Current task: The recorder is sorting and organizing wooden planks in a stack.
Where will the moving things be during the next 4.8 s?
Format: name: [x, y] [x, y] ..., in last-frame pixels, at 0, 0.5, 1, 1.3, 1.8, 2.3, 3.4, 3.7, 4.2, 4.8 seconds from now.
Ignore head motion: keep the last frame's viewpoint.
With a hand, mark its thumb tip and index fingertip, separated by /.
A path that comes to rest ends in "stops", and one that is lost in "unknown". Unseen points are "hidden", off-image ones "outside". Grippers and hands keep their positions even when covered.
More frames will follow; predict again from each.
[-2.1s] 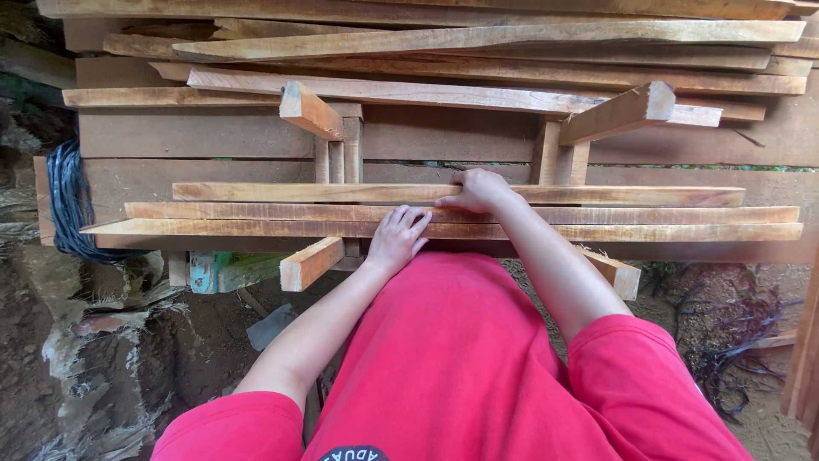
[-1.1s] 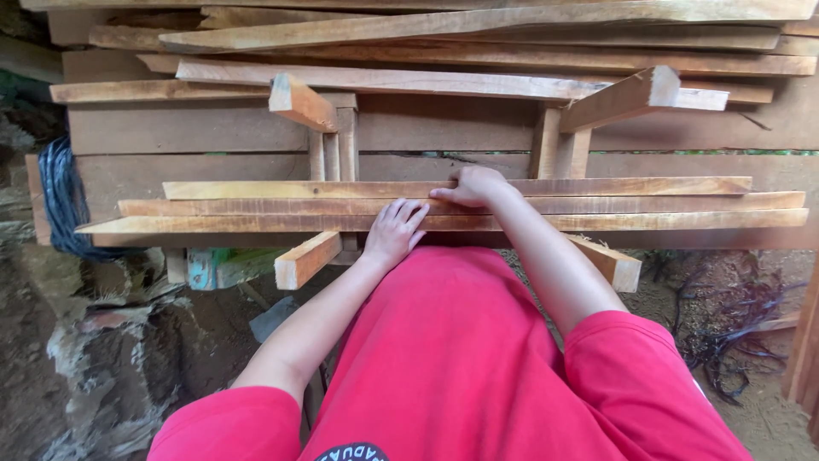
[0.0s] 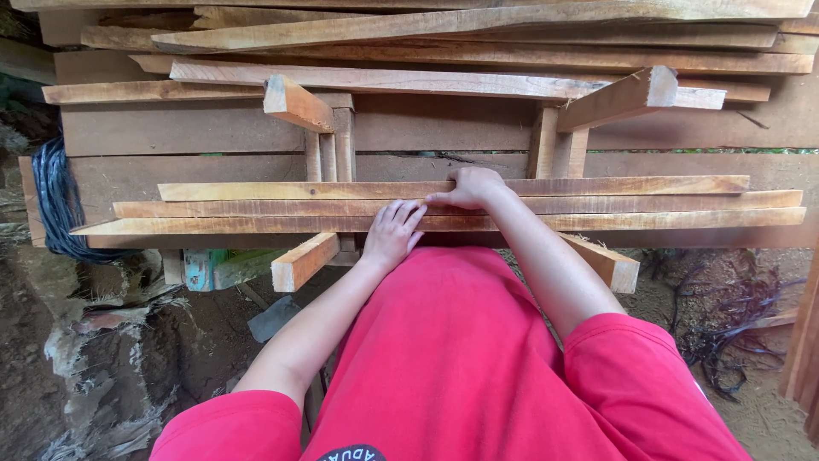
tan wooden plank with a white mark: hidden hidden hidden hidden outside outside [447, 42] [451, 105] [471, 114] [450, 131]
left hand: [420, 233]/[425, 206] [420, 232]/[425, 205] [429, 220]/[423, 193] [419, 189]/[417, 181] [411, 166]/[407, 174] [412, 19]/[402, 4] [367, 63]/[357, 41] [384, 123]/[373, 95] [379, 135]/[374, 110] [388, 146]/[384, 134]
right hand: [428, 202]/[451, 189] [429, 196]/[453, 189] [430, 189]/[449, 189] [432, 185]/[448, 187] [432, 176]/[445, 179] outside [509, 45]/[524, 41] [503, 123]/[515, 96] [485, 132]/[486, 105] [476, 143]/[472, 123]

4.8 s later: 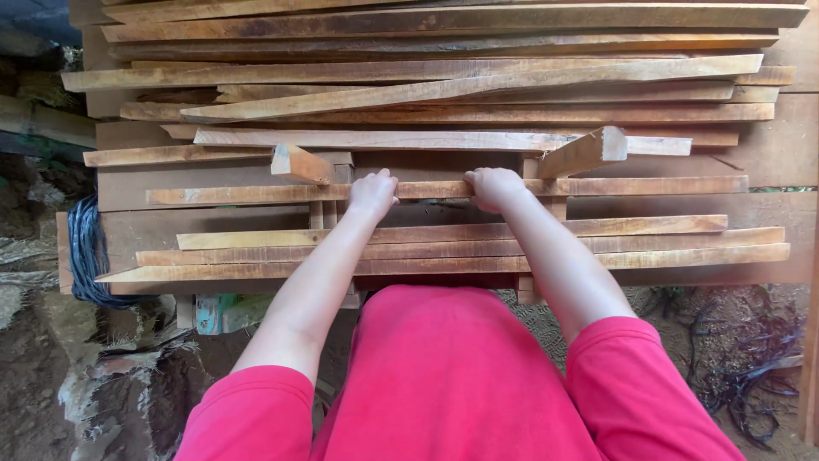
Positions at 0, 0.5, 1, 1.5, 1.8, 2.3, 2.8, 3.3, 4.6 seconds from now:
tan wooden plank with a white mark: [450, 190] [455, 188] [450, 204] [453, 208] [449, 231] [446, 254] [451, 269] [452, 270] [444, 272]
left hand: [391, 204]/[388, 192] [405, 200]/[393, 182] [398, 210]/[394, 198] [405, 224]/[394, 202] [406, 245]/[395, 229] [406, 268]/[405, 250] [406, 283]/[407, 260] stops
right hand: [475, 201]/[471, 182] [438, 188]/[452, 181] [440, 208]/[452, 195] [448, 221]/[457, 203] [452, 247]/[460, 230] [454, 269]/[455, 246] [458, 282]/[456, 261] [462, 285]/[457, 259] [428, 244]/[444, 234]

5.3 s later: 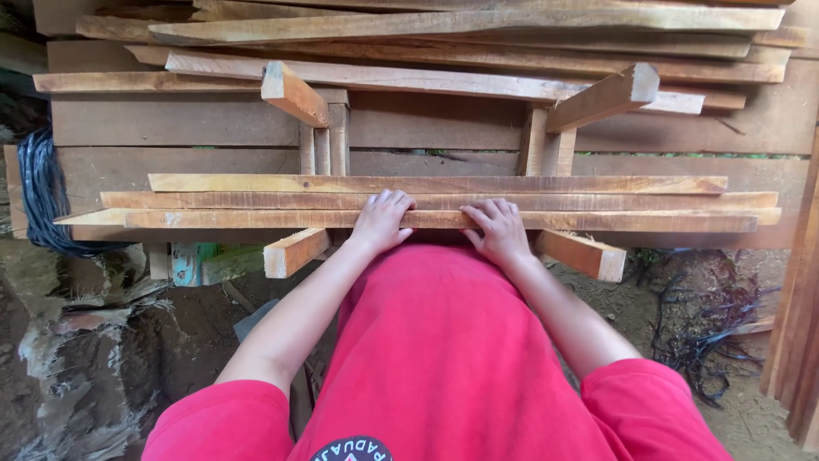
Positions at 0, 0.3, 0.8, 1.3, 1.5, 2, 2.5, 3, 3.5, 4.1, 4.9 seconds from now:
tan wooden plank with a white mark: [440, 219] [437, 217] [449, 192] stops
curved pale wooden plank: [466, 20] [466, 20] [466, 20] [466, 20] [464, 31] [466, 39] [450, 35] stops
orange-brown plank with a dark stain: hidden hidden hidden hidden outside outside outside outside outside [466, 99] [460, 126]
left hand: [408, 232]/[410, 207] [408, 228]/[408, 207] [425, 186]/[410, 169] [412, 129]/[401, 118] [389, 65]/[379, 21] [378, 50]/[354, 40] outside outside [348, 8]/outside [383, 111]/[384, 87] [390, 131]/[391, 115]
right hand: [464, 232]/[463, 208] [463, 230]/[462, 206] [443, 167]/[453, 166] [452, 112]/[464, 99] [472, 54]/[498, 11] [483, 42]/[497, 36] outside outside [494, 7]/outside [499, 111]/[500, 82] [472, 133]/[473, 121]

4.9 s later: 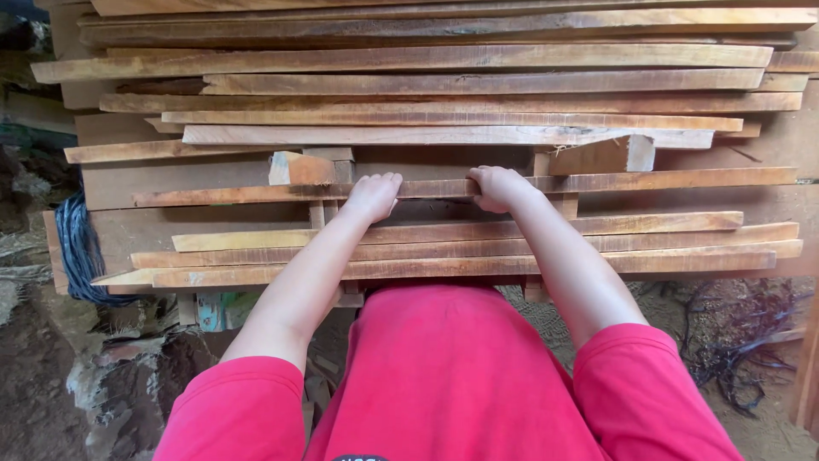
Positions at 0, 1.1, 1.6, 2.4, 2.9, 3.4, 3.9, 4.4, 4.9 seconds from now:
orange-brown plank with a dark stain: [463, 188] [459, 210] [462, 208] [457, 242] [454, 248] [462, 245] [467, 246] [463, 247] [458, 254]
left hand: [393, 200]/[393, 184] [428, 252]/[423, 230] [422, 273]/[425, 263] [421, 270]/[423, 258] [420, 273]/[421, 256] [413, 273]/[411, 233] [413, 275]/[411, 237] [422, 278]/[411, 239] [417, 128]/[406, 117]
right hand: [474, 202]/[475, 187] [441, 215]/[452, 206] [443, 215]/[454, 205] [445, 252]/[445, 244] [448, 254]/[445, 239] [441, 272]/[447, 236] [431, 231]/[452, 228] [432, 232]/[452, 228] [459, 124]/[467, 121]

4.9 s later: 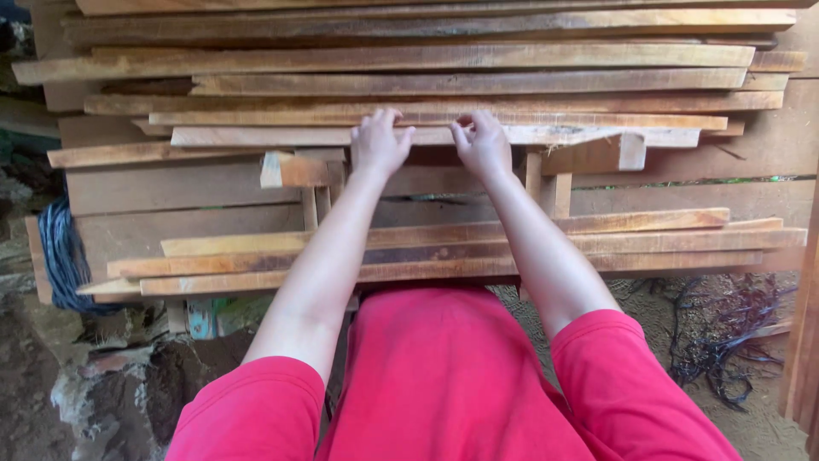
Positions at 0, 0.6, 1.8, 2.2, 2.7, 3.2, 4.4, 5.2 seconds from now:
long grey-tan wooden plank: [386, 58] [389, 67] [413, 207] [376, 191] [425, 196] [436, 204] [433, 235] [433, 242]
left hand: [411, 131]/[399, 120] [388, 83]/[372, 58] [404, 219]/[393, 190] [406, 202]/[406, 174] [407, 206]/[408, 185] [417, 210]/[405, 193] [422, 297]/[423, 255] [425, 291]/[430, 259]
right hand: [453, 128]/[461, 125] [468, 75]/[488, 53] [481, 221]/[492, 188] [470, 206]/[465, 180] [464, 206]/[460, 187] [427, 199]/[437, 196] [428, 234]/[436, 225] [431, 252]/[444, 234]

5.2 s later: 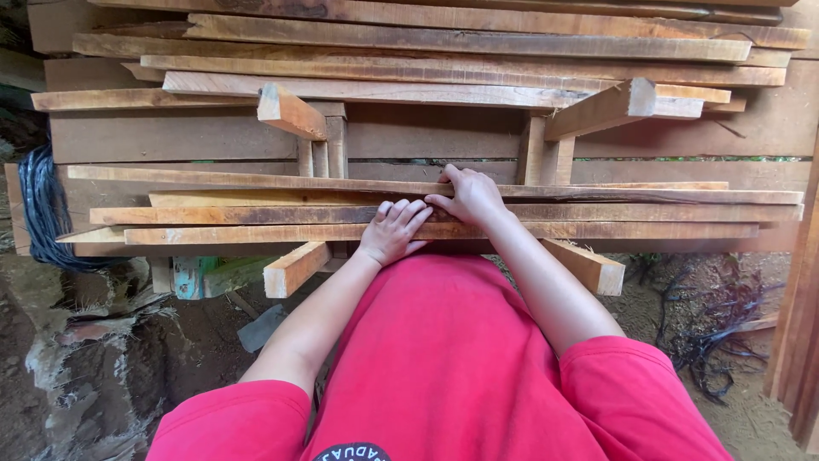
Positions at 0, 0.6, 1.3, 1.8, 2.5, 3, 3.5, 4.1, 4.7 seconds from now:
left hand: [424, 242]/[431, 207] [427, 242]/[433, 198] [427, 244]/[428, 193] [426, 246]/[428, 194] [429, 244]/[429, 195] [428, 244]/[429, 193] [423, 245]/[431, 182] [424, 240]/[429, 180] [447, 209]/[423, 186]
right hand: [433, 201]/[446, 184] [436, 207]/[441, 187] [434, 208]/[434, 185] [432, 206]/[439, 190] [435, 210]/[442, 192] [431, 208]/[437, 189] [431, 213]/[438, 194] [430, 208]/[435, 188] [426, 198]/[457, 198]

